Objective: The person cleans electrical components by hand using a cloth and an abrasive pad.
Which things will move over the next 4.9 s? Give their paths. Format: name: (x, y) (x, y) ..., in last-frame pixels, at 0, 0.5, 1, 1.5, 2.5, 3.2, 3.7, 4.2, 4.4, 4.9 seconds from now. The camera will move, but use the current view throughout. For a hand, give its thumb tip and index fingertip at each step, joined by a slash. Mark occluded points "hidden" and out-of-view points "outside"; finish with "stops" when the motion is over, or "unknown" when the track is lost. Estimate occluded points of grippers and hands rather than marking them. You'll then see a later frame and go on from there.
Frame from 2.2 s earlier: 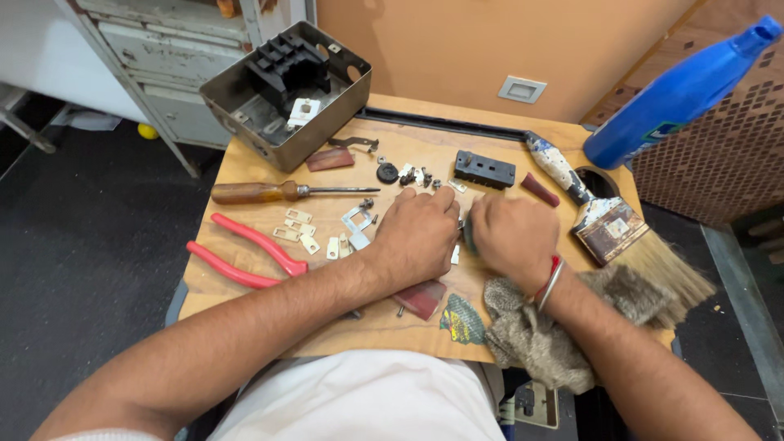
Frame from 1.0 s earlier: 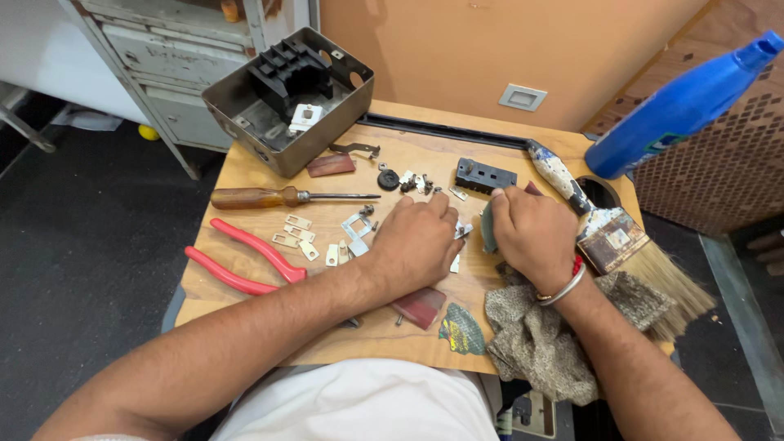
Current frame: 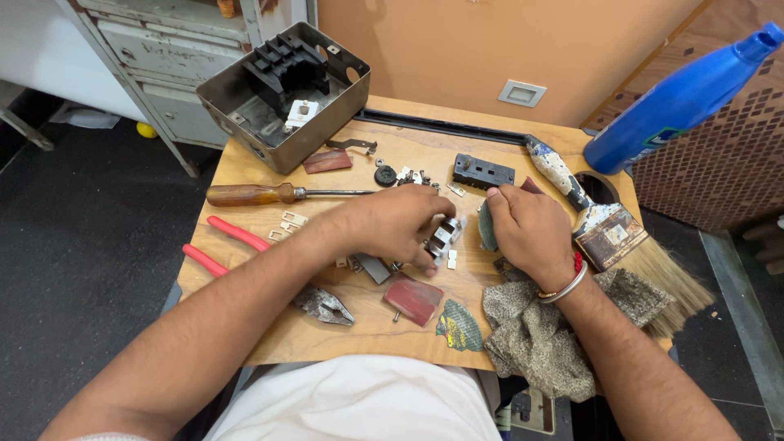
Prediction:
grey-green abrasive pad: (488, 227) (469, 233) (461, 231) (460, 236) stops
left hand: (428, 274)/(450, 216) (452, 275)/(430, 207) (456, 271)/(441, 214) (457, 268)/(445, 212) stops
right hand: (493, 191)/(499, 211) (469, 201)/(478, 218) (467, 199)/(476, 223) (465, 203)/(476, 226) (467, 205)/(477, 227) (470, 213)/(476, 227) stops

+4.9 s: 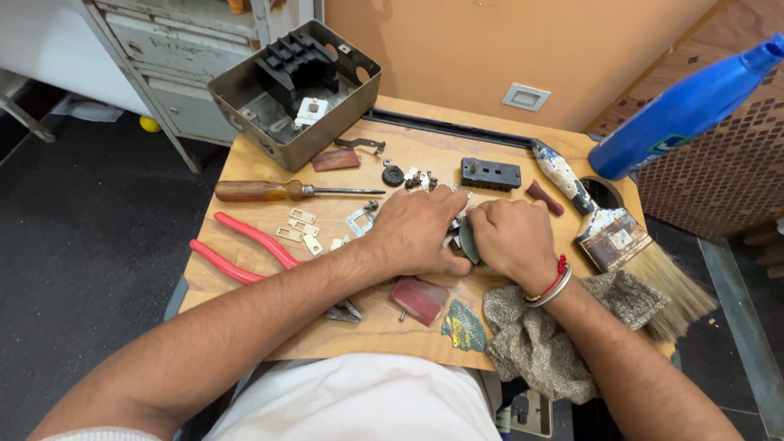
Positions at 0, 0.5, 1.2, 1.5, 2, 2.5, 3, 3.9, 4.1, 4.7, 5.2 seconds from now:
grey-green abrasive pad: (468, 240) (471, 238) (475, 237) (476, 231) (474, 232) (471, 232) (471, 237) (488, 233) (484, 236) stops
left hand: (462, 270)/(454, 211) (463, 272)/(455, 212) (463, 273)/(452, 215) (463, 271)/(453, 212) (462, 272)/(453, 213) (463, 270)/(454, 212) (462, 268)/(451, 215) (445, 271)/(461, 216) (447, 267)/(457, 215) (454, 270)/(455, 225) (453, 271)/(456, 224)
right hand: (479, 212)/(487, 229) (478, 214)/(486, 227) (481, 212)/(486, 231) (485, 213)/(494, 222) (480, 215)/(488, 225) (477, 213)/(487, 228) (476, 211)/(486, 231) (490, 205)/(499, 217) (483, 208)/(491, 219) (478, 209)/(492, 230) (481, 205)/(492, 223)

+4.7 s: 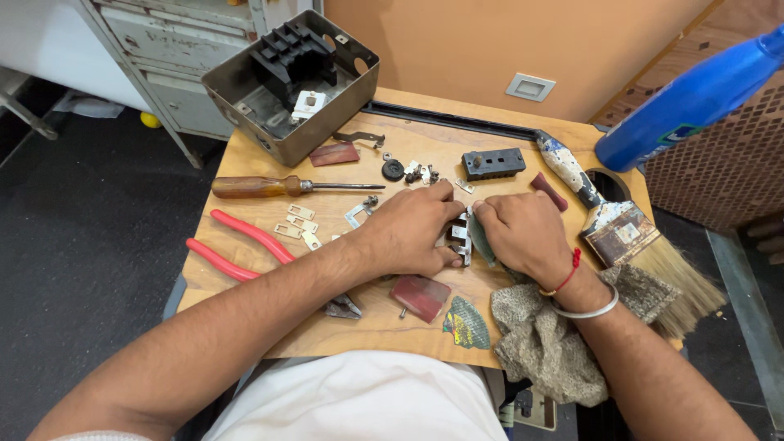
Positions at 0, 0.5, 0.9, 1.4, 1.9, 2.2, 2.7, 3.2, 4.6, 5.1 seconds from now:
black switch contact bar with metal clips: (462, 235) (462, 235) (462, 236) (462, 238) (461, 238) (461, 238) (461, 238) (461, 238) (461, 237) (476, 207)
grey-green abrasive pad: (481, 238) (483, 233) (480, 234) (478, 222) (478, 221) (477, 220) (478, 227) (477, 230) (479, 238) (497, 216)
left hand: (454, 265)/(454, 220) (453, 266)/(456, 218) (451, 266)/(455, 217) (450, 267)/(457, 216) (450, 267)/(457, 216) (451, 267)/(460, 214) (449, 265)/(457, 218) (451, 266)/(457, 218) (451, 264)/(460, 213) (466, 238)/(470, 180)
right hand: (479, 203)/(493, 224) (481, 199)/(493, 217) (484, 198)/(496, 218) (480, 188)/(490, 205) (482, 184)/(494, 208) (478, 185)/(493, 208) (479, 188)/(492, 210) (477, 189)/(491, 210) (480, 194)/(492, 215) (518, 179)/(520, 176)

